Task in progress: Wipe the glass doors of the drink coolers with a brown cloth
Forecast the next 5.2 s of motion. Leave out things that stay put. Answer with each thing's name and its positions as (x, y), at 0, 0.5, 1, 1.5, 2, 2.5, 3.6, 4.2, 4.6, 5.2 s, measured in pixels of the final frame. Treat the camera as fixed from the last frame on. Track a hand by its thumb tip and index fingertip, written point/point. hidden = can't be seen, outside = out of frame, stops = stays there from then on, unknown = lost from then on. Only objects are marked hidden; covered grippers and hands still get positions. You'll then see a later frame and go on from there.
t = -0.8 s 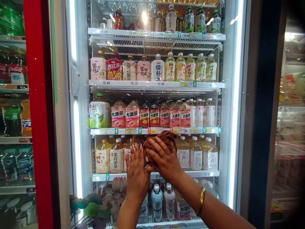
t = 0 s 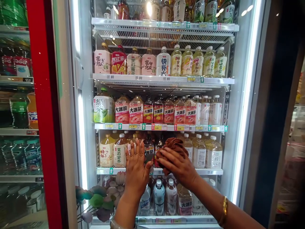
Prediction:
brown cloth: (173, 151) (167, 145) (151, 140) (134, 143) (125, 138) (124, 137) (157, 140) (175, 146) (177, 142) (194, 150)
left hand: (150, 161)/(142, 143) (148, 160)/(139, 142) (131, 154)/(124, 136) (116, 153)/(110, 133) (114, 153)/(105, 133) (114, 153)/(106, 133) (142, 148)/(139, 134) (156, 148)/(156, 134) (163, 149)/(164, 135) (170, 151)/(171, 136)
right hand: (167, 164)/(159, 159) (164, 158)/(155, 154) (141, 164)/(140, 150) (129, 157)/(126, 153) (114, 154)/(110, 149) (113, 154)/(110, 149) (152, 152)/(148, 148) (171, 157)/(168, 153) (172, 154)/(169, 147) (189, 158)/(185, 157)

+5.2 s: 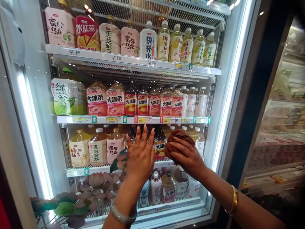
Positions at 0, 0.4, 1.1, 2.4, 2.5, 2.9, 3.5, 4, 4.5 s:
brown cloth: (179, 144) (173, 137) (197, 146) (190, 143) (183, 156) (170, 144) (137, 157) (138, 159) (147, 159)
left hand: (153, 147)/(154, 130) (157, 149)/(159, 132) (169, 155)/(172, 138) (168, 162)/(174, 146) (163, 161)/(168, 146) (148, 161)/(149, 144) (119, 164)/(117, 146) (119, 172)/(118, 154) (127, 183)/(127, 166)
right hand: (173, 152)/(170, 152) (167, 149)/(164, 146) (191, 156)/(189, 153) (184, 151)/(182, 147) (177, 166)/(174, 162) (161, 154)/(158, 149) (126, 171)/(122, 169) (129, 175)/(123, 172) (135, 174)/(131, 169)

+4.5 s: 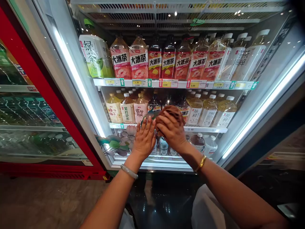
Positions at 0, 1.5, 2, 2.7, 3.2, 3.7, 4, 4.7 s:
brown cloth: (171, 118) (204, 127) (209, 130) (222, 125) (226, 122) (239, 117) (226, 132) (271, 80)
left hand: (153, 134)/(155, 121) (168, 142)/(173, 129) (180, 141)/(185, 129) (190, 140)/(193, 127) (193, 138)/(199, 125) (195, 135)/(204, 122) (200, 135)/(207, 122) (214, 109)/(232, 88)
right hand: (160, 129)/(157, 124) (195, 135)/(193, 132) (201, 138)/(198, 135) (209, 133)/(208, 128) (216, 129)/(214, 125) (227, 123)/(227, 119) (221, 138)/(215, 134) (253, 91)/(254, 82)

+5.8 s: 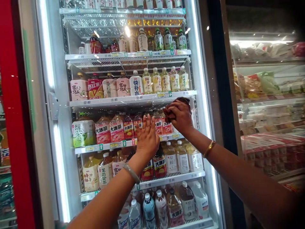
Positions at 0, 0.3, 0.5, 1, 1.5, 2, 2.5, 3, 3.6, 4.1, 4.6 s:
brown cloth: (177, 109) (168, 125) (168, 115) (153, 120) (144, 125) (129, 134) (118, 132) (101, 130) (90, 130) (103, 129) (102, 132)
left hand: (155, 133)/(153, 118) (148, 135)/(146, 119) (145, 133)/(144, 117) (136, 133)/(133, 118) (126, 136)/(122, 121) (117, 139)/(114, 124) (123, 147)/(113, 129) (115, 146)/(103, 124) (102, 140)/(94, 124) (109, 138)/(108, 128) unknown
right hand: (172, 116)/(168, 110) (163, 138)/(157, 130) (161, 121)/(159, 114) (150, 129)/(145, 122) (142, 135)/(137, 124) (131, 146)/(122, 137) (117, 147)/(110, 130) (104, 144)/(102, 124) (99, 141)/(93, 125) (112, 123)/(108, 112) (111, 128)/(107, 116)

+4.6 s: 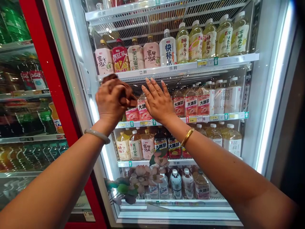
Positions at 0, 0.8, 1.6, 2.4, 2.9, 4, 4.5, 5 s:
brown cloth: (136, 106) (134, 110) (130, 79) (160, 69) (187, 87) (194, 54) (218, 60) (238, 65)

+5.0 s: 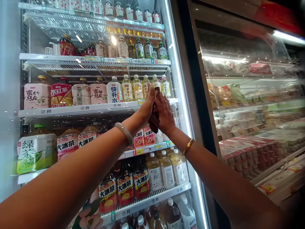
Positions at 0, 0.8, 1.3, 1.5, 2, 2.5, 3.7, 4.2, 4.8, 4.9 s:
brown cloth: (155, 111) (156, 91) (172, 91) (151, 104) (142, 100) (135, 96) (97, 122) (98, 119) (102, 132) (110, 133)
right hand: (151, 114)/(154, 98) (153, 98)/(151, 95) (164, 94)/(165, 92) (149, 107)/(149, 104) (142, 104)/(140, 91) (133, 101)/(131, 92) (89, 130)/(82, 124) (93, 126)/(87, 120) (95, 139)/(87, 134) (104, 139)/(96, 136)

